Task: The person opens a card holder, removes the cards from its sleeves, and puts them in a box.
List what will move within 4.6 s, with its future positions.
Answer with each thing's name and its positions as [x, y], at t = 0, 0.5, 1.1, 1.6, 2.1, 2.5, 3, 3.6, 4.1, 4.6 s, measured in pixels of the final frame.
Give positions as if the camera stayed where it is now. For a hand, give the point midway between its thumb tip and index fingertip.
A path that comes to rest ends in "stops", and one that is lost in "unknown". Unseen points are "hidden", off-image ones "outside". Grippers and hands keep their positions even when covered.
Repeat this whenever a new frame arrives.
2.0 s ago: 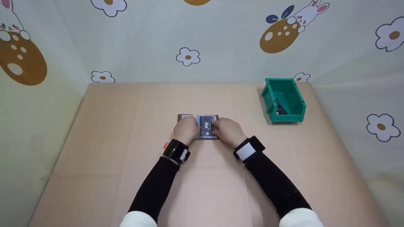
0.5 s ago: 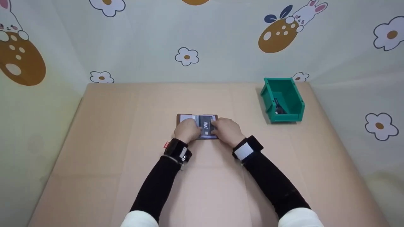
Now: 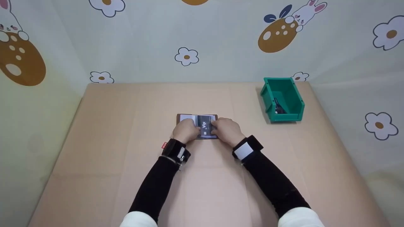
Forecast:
black VIP card: [205, 125] [196, 125] [192, 125] [194, 122] [197, 118] [198, 117] [200, 117] [203, 118] [203, 117] [210, 115]
left hand: [195, 131] [186, 131] [181, 131] [183, 128] [185, 126] [187, 125] [189, 126] [191, 127] [192, 127] [182, 128]
right hand: [209, 132] [210, 132] [209, 132] [210, 132] [209, 122] [207, 123] [206, 123] [208, 123] [209, 123] [215, 121]

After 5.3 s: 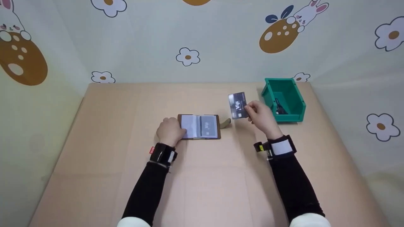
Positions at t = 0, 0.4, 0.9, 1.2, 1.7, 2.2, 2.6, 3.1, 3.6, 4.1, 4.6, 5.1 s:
black VIP card: [238, 105] [270, 98] [289, 99] [288, 102] [280, 107] stops
right hand: [244, 110] [277, 100] [297, 101] [296, 104] [291, 103] [281, 100] [256, 105] [229, 117] [215, 127] [212, 131] stops

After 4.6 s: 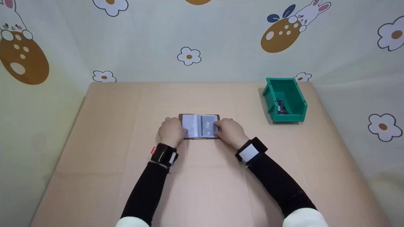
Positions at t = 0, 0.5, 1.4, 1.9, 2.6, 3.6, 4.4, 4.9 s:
left hand: [180, 131] [179, 131] [179, 131] [180, 129] [203, 134] [204, 131] [194, 131] [183, 133]

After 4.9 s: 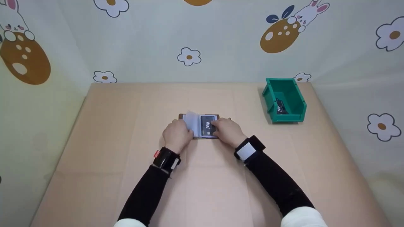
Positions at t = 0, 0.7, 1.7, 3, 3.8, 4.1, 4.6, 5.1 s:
left hand: [183, 133] [178, 133] [177, 132] [178, 131] [178, 132] [182, 130] [194, 129] [197, 131]

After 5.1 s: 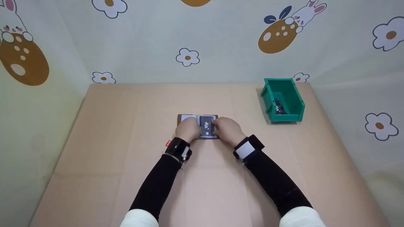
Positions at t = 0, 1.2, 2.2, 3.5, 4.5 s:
black VIP card: [206, 126] [204, 126] [194, 126] [192, 122] [198, 117]
left hand: [196, 132] [194, 131] [184, 132] [180, 128] [185, 125]

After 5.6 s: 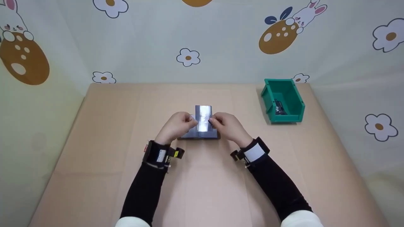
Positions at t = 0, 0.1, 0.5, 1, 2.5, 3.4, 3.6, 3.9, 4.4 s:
black VIP card: [203, 119] [204, 119] [205, 117] [214, 114] [287, 101] [280, 108] stops
left hand: [191, 126] [191, 126] [193, 126] [181, 127] [178, 133] stops
right hand: [209, 124] [209, 124] [211, 123] [219, 118] [294, 103] [286, 104] [278, 104] [261, 107] [234, 118]

